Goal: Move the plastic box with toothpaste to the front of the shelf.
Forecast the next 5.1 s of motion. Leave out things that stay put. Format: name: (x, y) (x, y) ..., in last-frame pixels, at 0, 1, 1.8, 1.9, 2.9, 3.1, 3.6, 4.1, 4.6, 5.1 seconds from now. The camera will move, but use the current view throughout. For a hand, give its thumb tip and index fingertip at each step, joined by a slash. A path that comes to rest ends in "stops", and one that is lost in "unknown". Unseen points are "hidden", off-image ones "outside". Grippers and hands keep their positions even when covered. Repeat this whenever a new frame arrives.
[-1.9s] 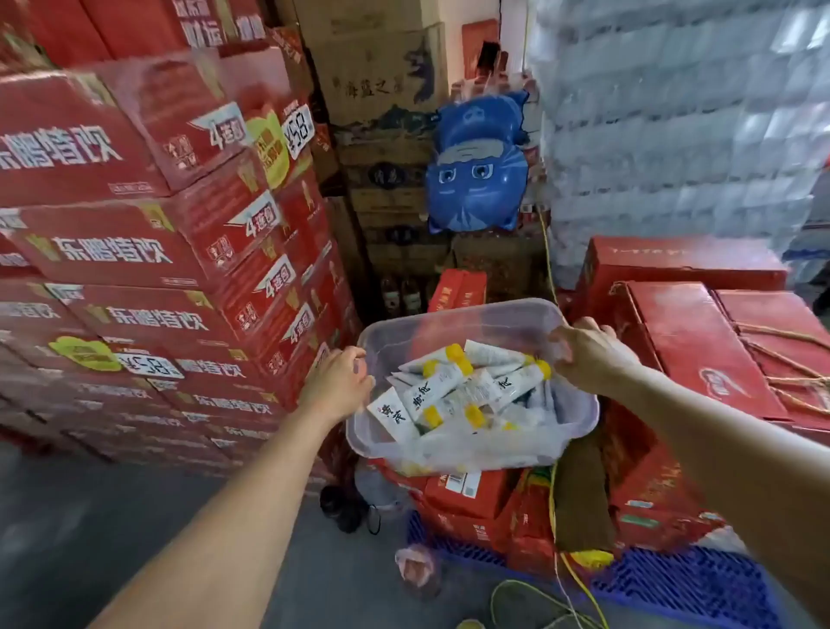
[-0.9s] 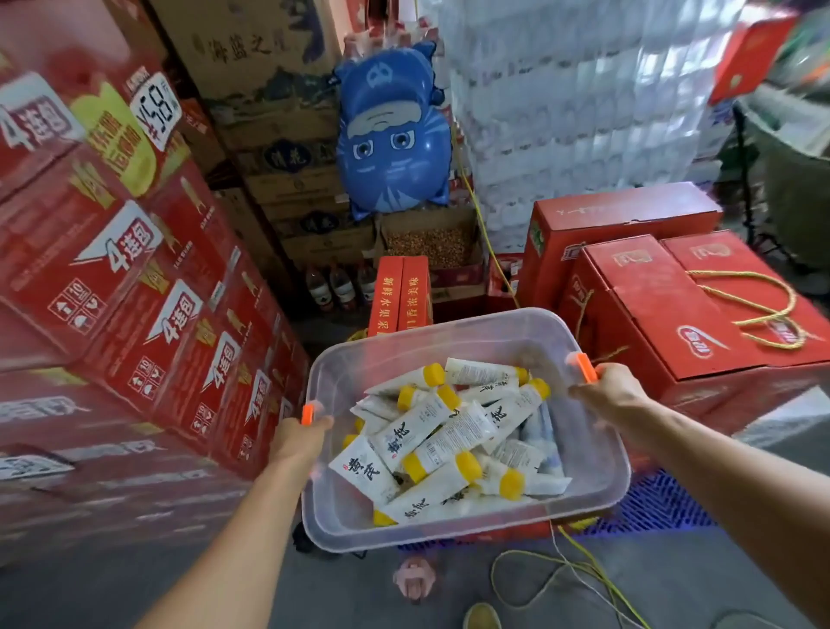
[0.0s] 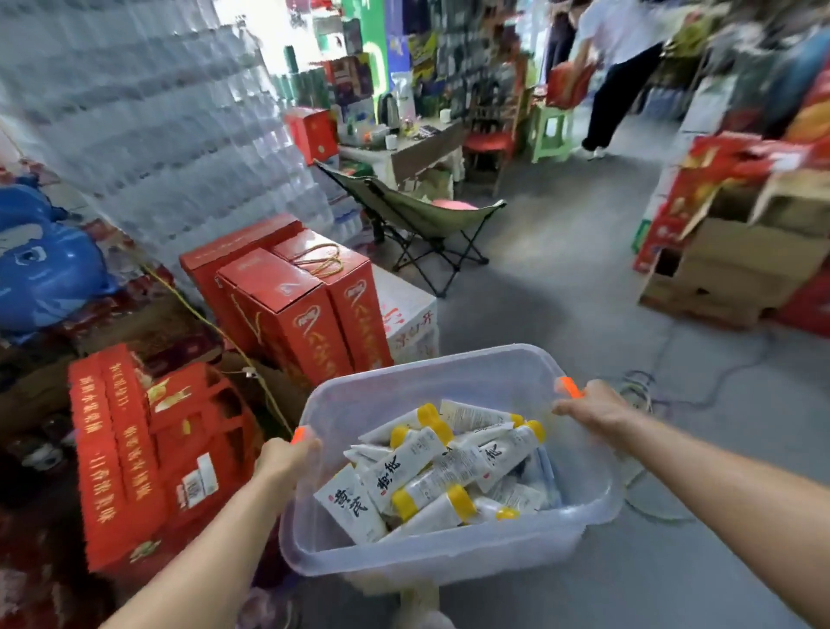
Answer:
clear plastic box with orange latches: (447, 464) (776, 340) outside outside outside outside outside outside outside outside
left hand: (312, 434)/(305, 462) (705, 238)/(686, 249) outside outside outside outside outside unknown
right hand: (552, 408)/(573, 411) outside outside outside outside outside outside outside outside outside

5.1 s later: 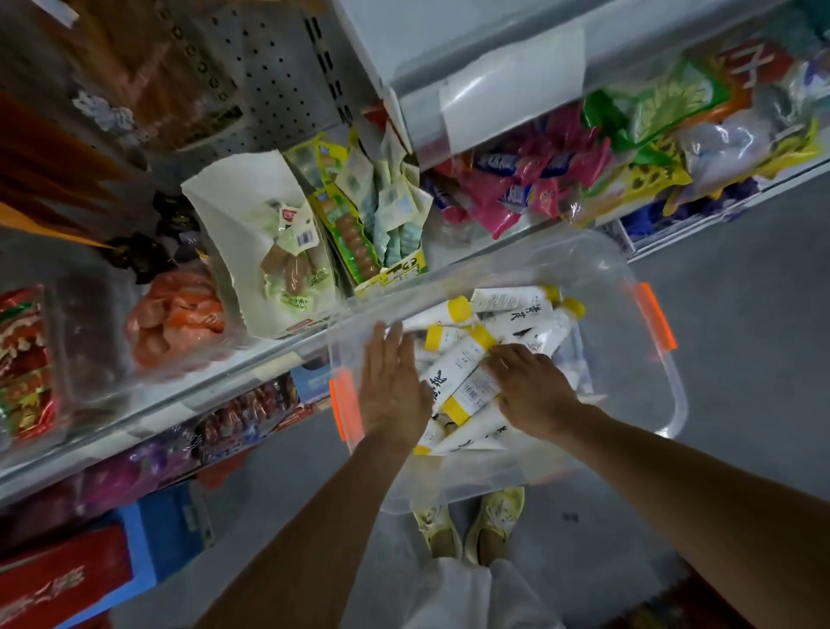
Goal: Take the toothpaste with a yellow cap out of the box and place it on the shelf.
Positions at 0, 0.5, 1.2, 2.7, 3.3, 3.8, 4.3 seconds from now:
white toothpaste tube with yellow cap: (477, 389) (481, 396) (512, 332) hidden hidden hidden hidden
white toothpaste tube with yellow cap: (450, 371) (441, 353) (376, 348) hidden hidden hidden hidden
left hand: (425, 373)/(403, 325) (447, 370)/(430, 340) (413, 304)/(387, 298) unknown
right hand: (514, 414)/(502, 376) (506, 389)/(500, 366) (503, 350)/(493, 323) unknown

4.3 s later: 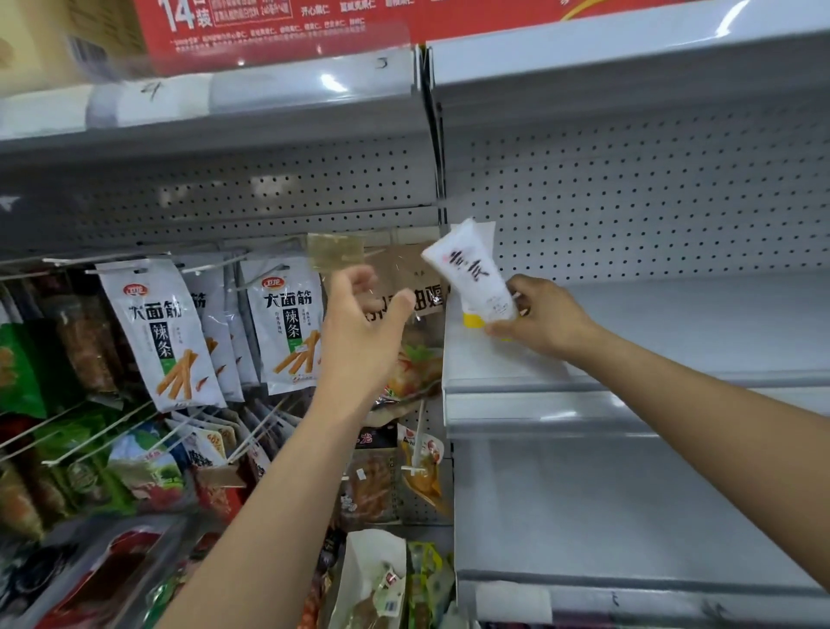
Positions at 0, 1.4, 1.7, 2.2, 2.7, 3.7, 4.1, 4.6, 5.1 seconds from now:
white toothpaste tube with yellow cap: hidden hidden hidden hidden outside (372, 611) (437, 460) (565, 284) (534, 273)
white toothpaste tube with yellow cap: hidden hidden hidden hidden hidden (326, 619) (364, 492) (433, 386) (464, 348)
left hand: (407, 286)/(378, 265) (421, 447)/(418, 436) (409, 611)/(407, 597) outside outside (331, 571)/(343, 562) (369, 442)/(379, 441) (441, 335)/(443, 328) (466, 315)/(470, 304)
right hand: (484, 328)/(495, 301) (469, 393)/(469, 367) (455, 591)/(452, 570) outside outside outside (433, 503)/(431, 482) (542, 328)/(552, 294) (517, 310)/(529, 280)

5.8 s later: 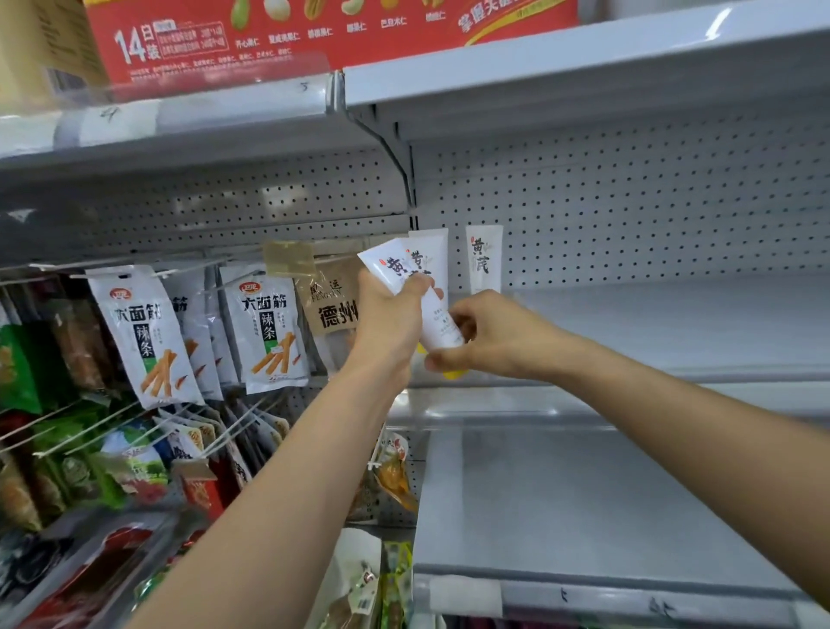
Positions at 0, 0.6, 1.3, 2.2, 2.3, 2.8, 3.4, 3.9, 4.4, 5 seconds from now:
white toothpaste tube with yellow cap: (418, 301) (486, 286) stops
white toothpaste tube with yellow cap: hidden hidden hidden hidden hidden hidden outside (426, 587) (559, 270) (540, 274)
white toothpaste tube with yellow cap: hidden hidden hidden hidden hidden hidden outside (346, 589) (423, 359) (477, 299)
left hand: (422, 281)/(411, 271) (431, 344)/(423, 326) (435, 372)/(430, 350) outside outside outside outside (379, 552)/(399, 526) (447, 341)/(449, 335) (507, 318)/(481, 308)
right hand: (423, 368)/(449, 354) (469, 340)/(481, 315) (497, 338)/(494, 312) outside outside outside outside outside/(419, 582) (533, 324)/(547, 290) (526, 310)/(538, 280)

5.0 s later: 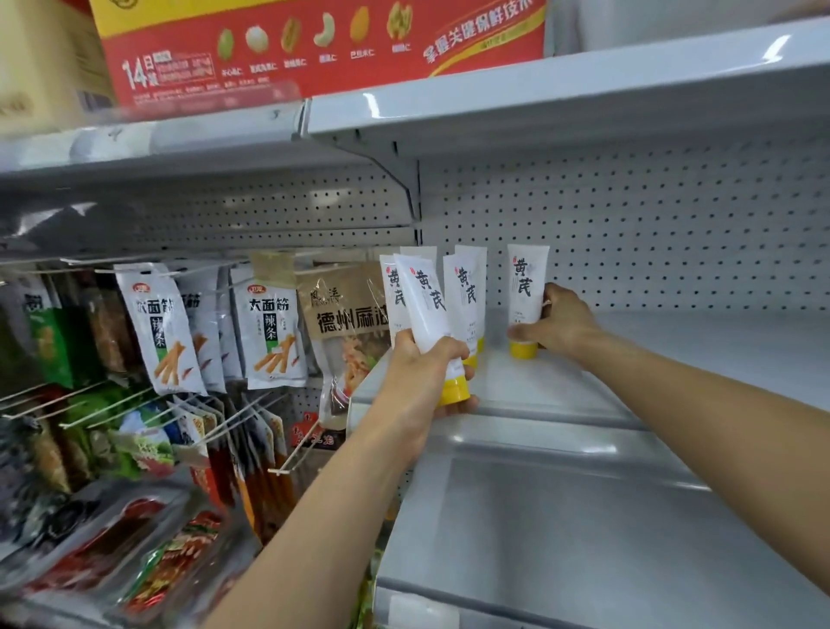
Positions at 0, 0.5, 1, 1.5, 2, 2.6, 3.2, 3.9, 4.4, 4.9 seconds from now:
white toothpaste tube with yellow cap: (432, 324) (433, 310) (525, 310) (506, 312) stops
left hand: (467, 345)/(448, 331) (458, 315)/(454, 306) (497, 337)/(447, 301) (478, 344)/(448, 319) (486, 355)/(444, 327) (385, 516)/(390, 490) outside outside outside outside/(280, 600)
right hand: (508, 335)/(525, 304) (471, 353)/(475, 336) (504, 375)/(512, 339) (492, 371)/(497, 336) (494, 372)/(511, 342) (435, 503)/(428, 476) outside outside outside outside/(347, 628)

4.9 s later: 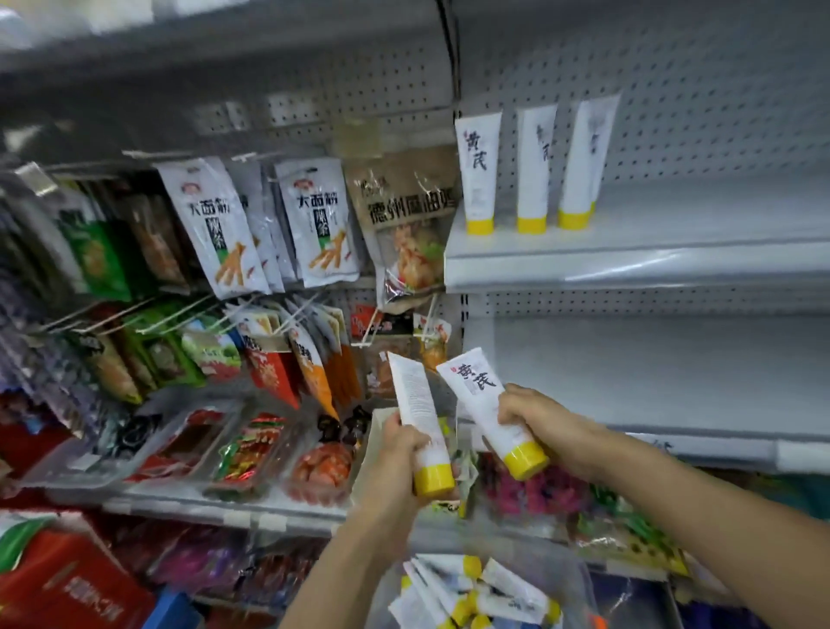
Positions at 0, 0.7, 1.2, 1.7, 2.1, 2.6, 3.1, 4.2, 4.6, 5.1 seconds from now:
white toothpaste tube with yellow cap: (493, 411) (693, 134) (644, 150) (648, 150) (650, 150) (694, 118) (694, 118) hidden hidden hidden
white toothpaste tube with yellow cap: (420, 423) (545, 195) (556, 170) (569, 160) (581, 157) (612, 140) (664, 153) (664, 153) hidden hidden
left hand: (427, 441)/(423, 403) (563, 220)/(505, 179) (568, 196)/(515, 163) (580, 187)/(527, 151) (592, 187)/(538, 149) (626, 189)/(566, 150) (628, 196)/(595, 173) (532, 338)/(528, 329) (462, 568)/(457, 565) (450, 620)/(457, 581)
right hand: (499, 421)/(482, 412) (650, 178)/(658, 154) (612, 198)/(616, 168) (615, 193)/(618, 164) (624, 194)/(644, 172) (595, 173)/(588, 192) (633, 198)/(629, 179) (588, 310)/(581, 297) (514, 568)/(510, 560) outside/(528, 622)

